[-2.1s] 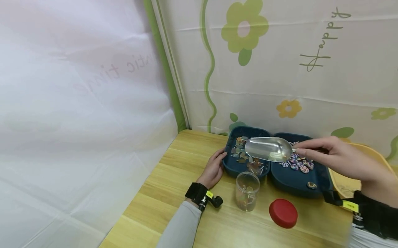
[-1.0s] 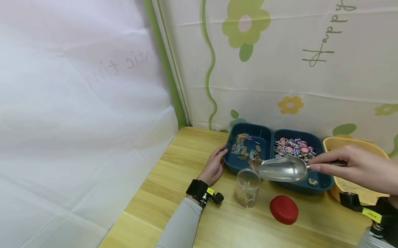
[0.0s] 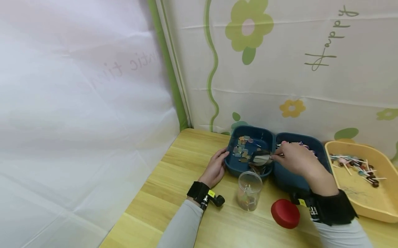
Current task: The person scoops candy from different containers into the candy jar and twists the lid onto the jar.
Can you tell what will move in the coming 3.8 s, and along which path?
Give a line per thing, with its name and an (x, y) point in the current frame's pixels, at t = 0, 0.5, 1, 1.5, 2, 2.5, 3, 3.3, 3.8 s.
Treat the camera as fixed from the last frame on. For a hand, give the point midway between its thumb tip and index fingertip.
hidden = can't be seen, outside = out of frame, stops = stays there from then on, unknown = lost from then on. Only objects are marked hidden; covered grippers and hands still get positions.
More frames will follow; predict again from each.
metal scoop: (261, 158) (251, 158) (242, 161) (242, 155) (243, 154) (259, 141) (278, 152) (286, 170) (287, 178)
orange popsicle candy: hidden hidden hidden (230, 156) (235, 157) (252, 143) (283, 160) (289, 177) (272, 182)
right hand: (274, 161) (262, 162) (256, 164) (261, 163) (262, 162) (283, 154) (306, 159) (313, 171) (310, 179)

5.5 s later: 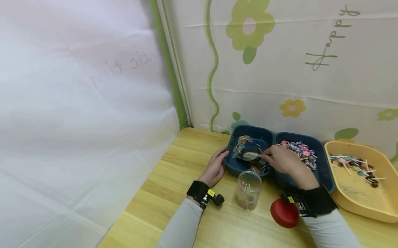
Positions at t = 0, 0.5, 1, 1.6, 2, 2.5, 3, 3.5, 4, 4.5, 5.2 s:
metal scoop: (251, 154) (243, 157) (242, 157) (246, 151) (261, 133) (282, 154) (288, 175) (290, 170) (274, 157) (256, 149) (250, 151)
right hand: (262, 159) (257, 159) (259, 159) (265, 154) (285, 142) (313, 156) (316, 172) (320, 168) (296, 157) (271, 152) (262, 153)

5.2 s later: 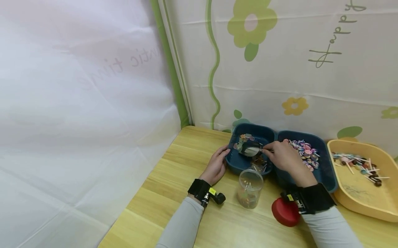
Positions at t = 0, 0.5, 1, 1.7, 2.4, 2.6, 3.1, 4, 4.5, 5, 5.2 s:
metal scoop: (251, 149) (247, 148) (245, 161) (246, 153) (246, 153) (248, 152) (263, 146) (289, 166) (264, 160) (244, 155) (244, 155)
right hand: (263, 152) (260, 152) (259, 161) (267, 156) (269, 155) (270, 155) (291, 149) (320, 164) (279, 158) (260, 157) (260, 156)

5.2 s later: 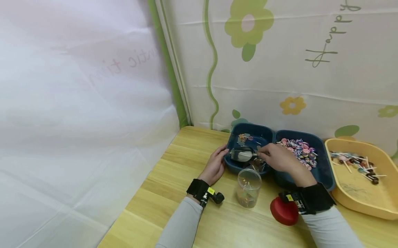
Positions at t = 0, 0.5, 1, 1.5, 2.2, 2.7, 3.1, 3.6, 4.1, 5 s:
metal scoop: (243, 154) (242, 152) (243, 152) (243, 154) (272, 142) (287, 174) (286, 167) (268, 159) (244, 157) (242, 155)
pale popsicle candy: hidden hidden hidden (234, 157) (262, 145) (272, 179) hidden hidden hidden hidden
right hand: (259, 155) (257, 153) (263, 153) (263, 156) (303, 147) (319, 171) (318, 164) (283, 159) (257, 161) (261, 159)

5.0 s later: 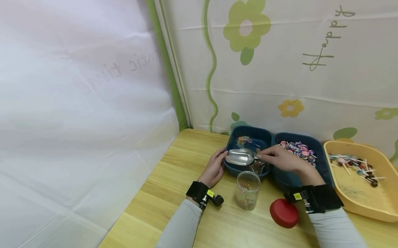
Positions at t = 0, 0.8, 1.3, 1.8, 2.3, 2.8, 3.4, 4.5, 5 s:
metal scoop: (241, 157) (254, 145) (278, 149) (282, 171) (285, 163) (271, 157) (245, 164) (243, 154) (251, 143)
pink popsicle candy: hidden (244, 148) (282, 156) (276, 177) (245, 186) stops
right hand: (260, 161) (275, 150) (309, 153) (310, 167) (312, 161) (286, 156) (257, 166) (259, 158) (271, 147)

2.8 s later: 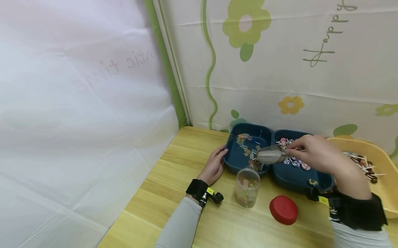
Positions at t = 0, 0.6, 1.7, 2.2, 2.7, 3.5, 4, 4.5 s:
metal scoop: (271, 155) (245, 162) (242, 152) (250, 140) (268, 137) (283, 173) (317, 170) (290, 157)
right hand: (286, 154) (257, 164) (259, 156) (270, 145) (296, 143) (309, 168) (343, 177) (302, 167)

